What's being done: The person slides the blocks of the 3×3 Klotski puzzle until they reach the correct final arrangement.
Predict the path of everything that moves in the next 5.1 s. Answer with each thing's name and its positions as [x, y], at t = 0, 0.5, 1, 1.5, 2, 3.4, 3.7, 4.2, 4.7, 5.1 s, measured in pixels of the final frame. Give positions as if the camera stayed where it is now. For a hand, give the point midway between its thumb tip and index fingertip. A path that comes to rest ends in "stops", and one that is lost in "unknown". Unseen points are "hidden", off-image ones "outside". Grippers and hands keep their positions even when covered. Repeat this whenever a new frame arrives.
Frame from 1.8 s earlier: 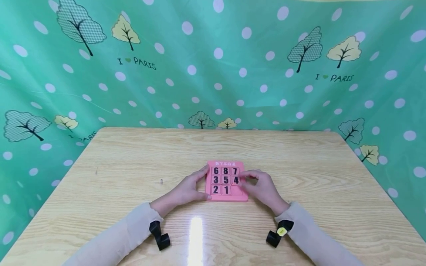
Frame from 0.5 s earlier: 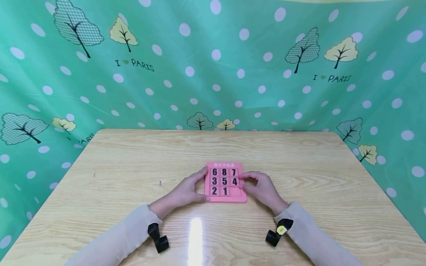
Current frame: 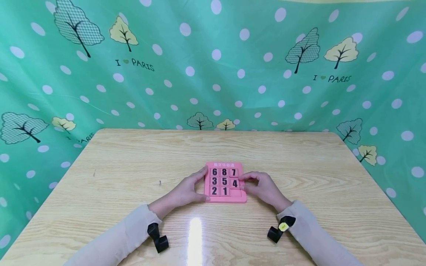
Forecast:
pink tile numbered 4: [235, 183] [235, 186] [235, 190] stops
right hand: [238, 185] [237, 186] [239, 189] [238, 190] [239, 191] [241, 171] [238, 171] [236, 174] [236, 176] [236, 180]

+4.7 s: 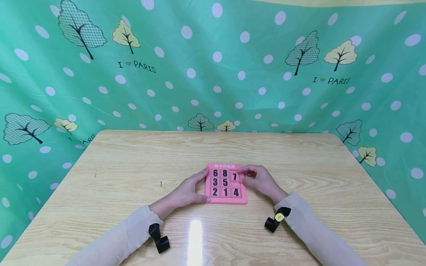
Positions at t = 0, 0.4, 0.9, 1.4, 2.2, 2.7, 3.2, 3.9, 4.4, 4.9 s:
right hand: [236, 177] [237, 181] [238, 183] [233, 177] [222, 173] [219, 173] [218, 174] [217, 174] [220, 174] [224, 174]

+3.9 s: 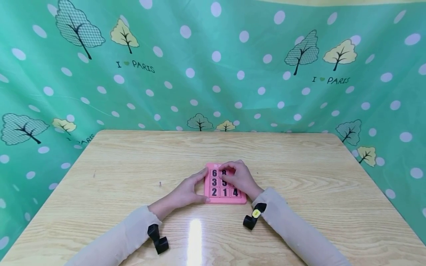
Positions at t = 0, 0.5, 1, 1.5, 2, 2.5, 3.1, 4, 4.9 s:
pink tile numbered 8: [224, 173] [226, 173] [230, 173] [232, 173] stops
right hand: [217, 174] [219, 174] [223, 174] [226, 174] [226, 175] [227, 174] [220, 172] [209, 173] [207, 172]

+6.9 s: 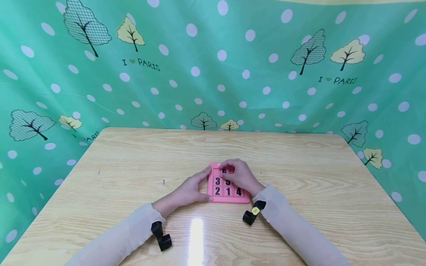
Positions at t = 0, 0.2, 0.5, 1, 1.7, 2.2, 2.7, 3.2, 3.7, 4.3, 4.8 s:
right hand: [217, 173] [219, 173] [219, 173] [221, 173] [219, 178] [218, 182] [218, 182] [218, 180] [218, 175] stops

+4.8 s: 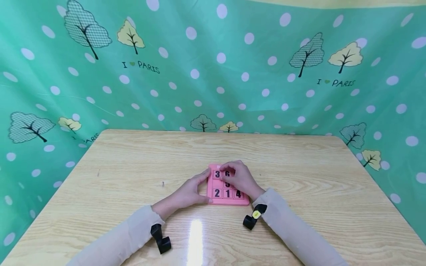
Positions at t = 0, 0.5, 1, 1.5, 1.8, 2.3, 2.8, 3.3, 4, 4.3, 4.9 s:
pink tile numbered 2: [217, 193] [217, 193] [217, 193] [217, 193] [217, 193] [217, 193] [217, 193] [217, 192] [218, 186] stops
right hand: [217, 175] [220, 175] [221, 183] [221, 188] [220, 191] [219, 194] [219, 195] [218, 195] [217, 187] stops

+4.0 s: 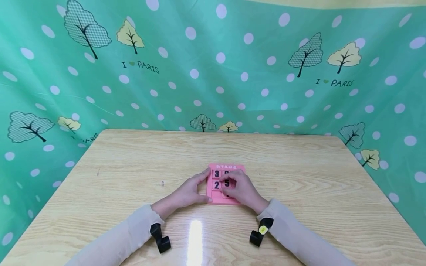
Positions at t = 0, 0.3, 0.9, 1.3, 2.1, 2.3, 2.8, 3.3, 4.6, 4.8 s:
pink tile numbered 1: [228, 194] [228, 194] [228, 194] [228, 194] [228, 194] [228, 194] [227, 193] [225, 193] [217, 193] [216, 193]
right hand: [217, 187] [217, 185] [217, 185] [221, 186] [230, 193] [230, 194] [230, 195] [228, 196] [220, 196] [220, 195]

